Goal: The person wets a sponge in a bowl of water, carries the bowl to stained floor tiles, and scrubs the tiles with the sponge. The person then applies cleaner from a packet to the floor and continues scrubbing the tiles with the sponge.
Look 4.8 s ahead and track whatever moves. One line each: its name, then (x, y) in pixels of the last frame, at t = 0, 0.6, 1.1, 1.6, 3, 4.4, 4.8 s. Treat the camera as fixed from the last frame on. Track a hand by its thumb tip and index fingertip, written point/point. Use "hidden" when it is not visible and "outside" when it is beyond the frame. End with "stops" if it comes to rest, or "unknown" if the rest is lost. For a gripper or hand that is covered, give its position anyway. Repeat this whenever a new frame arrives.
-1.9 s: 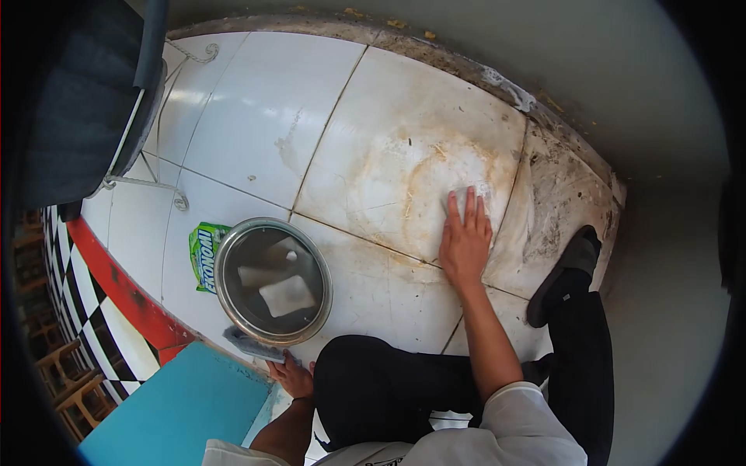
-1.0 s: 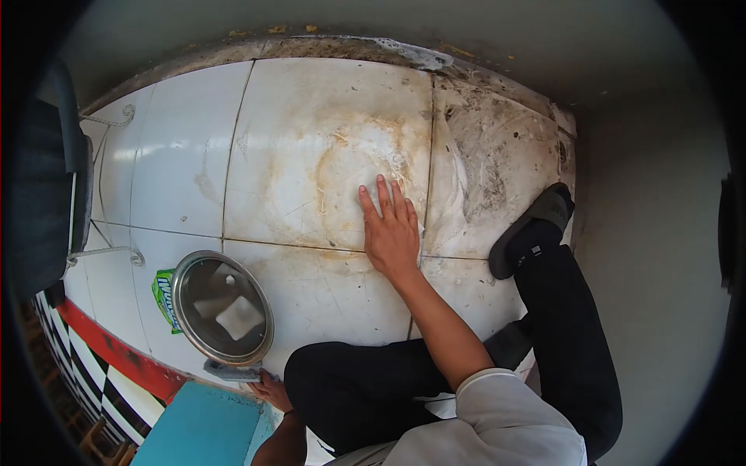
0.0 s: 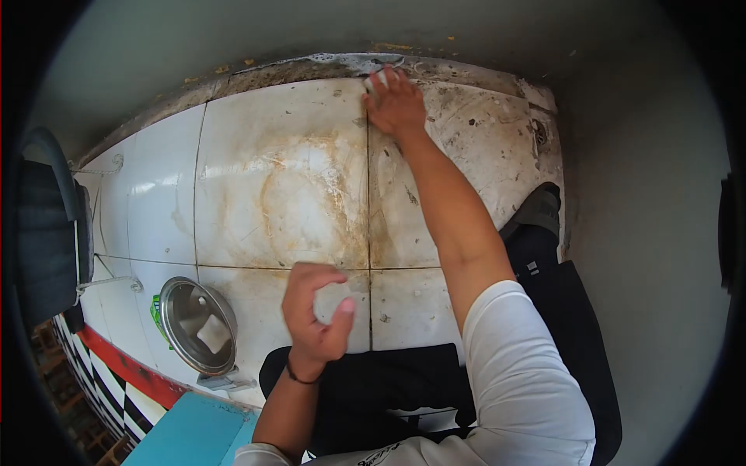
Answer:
white rectangular sponge with a dirty side: (382, 82) (378, 126) (406, 185) (510, 158) (479, 127) (365, 169) (444, 154)
left hand: (350, 297)/(339, 280) (353, 235)/(350, 216) (351, 223)/(350, 205) (337, 212)/(332, 194) (311, 203)/(313, 189) (271, 202)/(275, 181) (278, 203)/(284, 182)
right hand: (368, 95)/(375, 72) (364, 144)/(372, 113) (382, 212)/(399, 174) (483, 163)/(511, 143) (473, 127)/(479, 111) (359, 188)/(361, 156) (416, 171)/(440, 140)

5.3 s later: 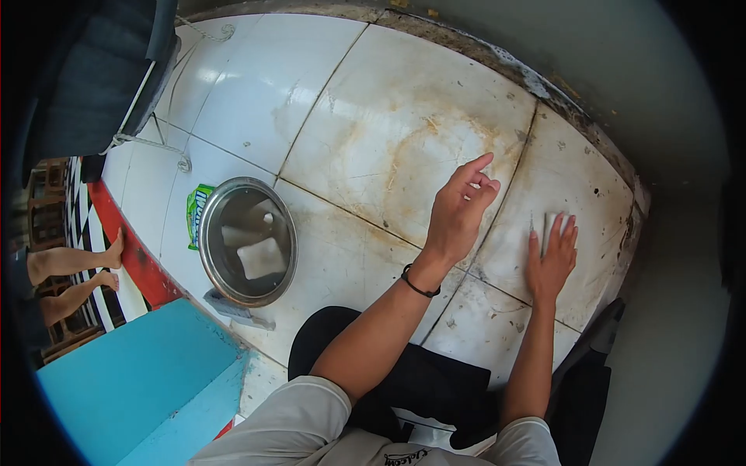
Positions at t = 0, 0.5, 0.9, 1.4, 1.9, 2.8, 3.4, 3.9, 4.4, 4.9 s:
white rectangular sponge with a dirty side: (555, 231) (534, 240) (490, 167) (569, 216) (565, 237) (543, 215) (526, 200) (583, 245) (601, 287) (589, 304)
left hand: (498, 188)/(493, 157) outside outside/(545, 463) outside/(526, 436) (562, 411)/(570, 377) (507, 180)/(506, 178) (512, 184)/(510, 174) (521, 193)/(519, 179) (518, 195)/(517, 184) (519, 200)/(518, 187)
right hand: (532, 234)/(560, 214) (508, 250)/(537, 222) (455, 179)/(490, 149) (556, 206)/(584, 199) (541, 241)/(569, 218) (503, 198)/(534, 173) (484, 208)/(520, 182) (552, 238)/(586, 229) (584, 271)/(611, 277) (569, 291)/(599, 296)

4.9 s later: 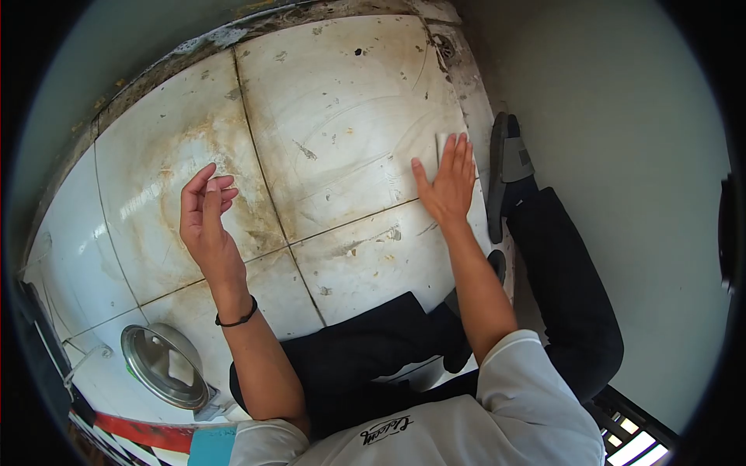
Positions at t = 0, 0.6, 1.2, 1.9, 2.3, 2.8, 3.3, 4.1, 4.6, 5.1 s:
white rectangular sponge with a dirty side: (451, 151) (423, 136) (418, 130) (399, 58) (337, 132) (313, 113) (232, 95) (308, 118) (284, 158) (155, 374)
left hand: (210, 183)/(214, 165) (228, 183)/(230, 166) (237, 181)/(238, 166) (252, 184)/(248, 168) (213, 191)/(198, 172) (175, 216)/(155, 195) (153, 234)/(137, 210) (126, 242)/(115, 223) (186, 384)/(168, 376) (247, 403)/(226, 410)
right hand: (416, 161)/(457, 134) (382, 157)/(425, 119) (379, 144)/(422, 106) (361, 74)/(399, 42) (297, 173)/(335, 117) (276, 150)/(311, 96) (207, 136)/(229, 78) (309, 82)/(297, 94) (268, 100)/(241, 133) (170, 385)/(141, 375)

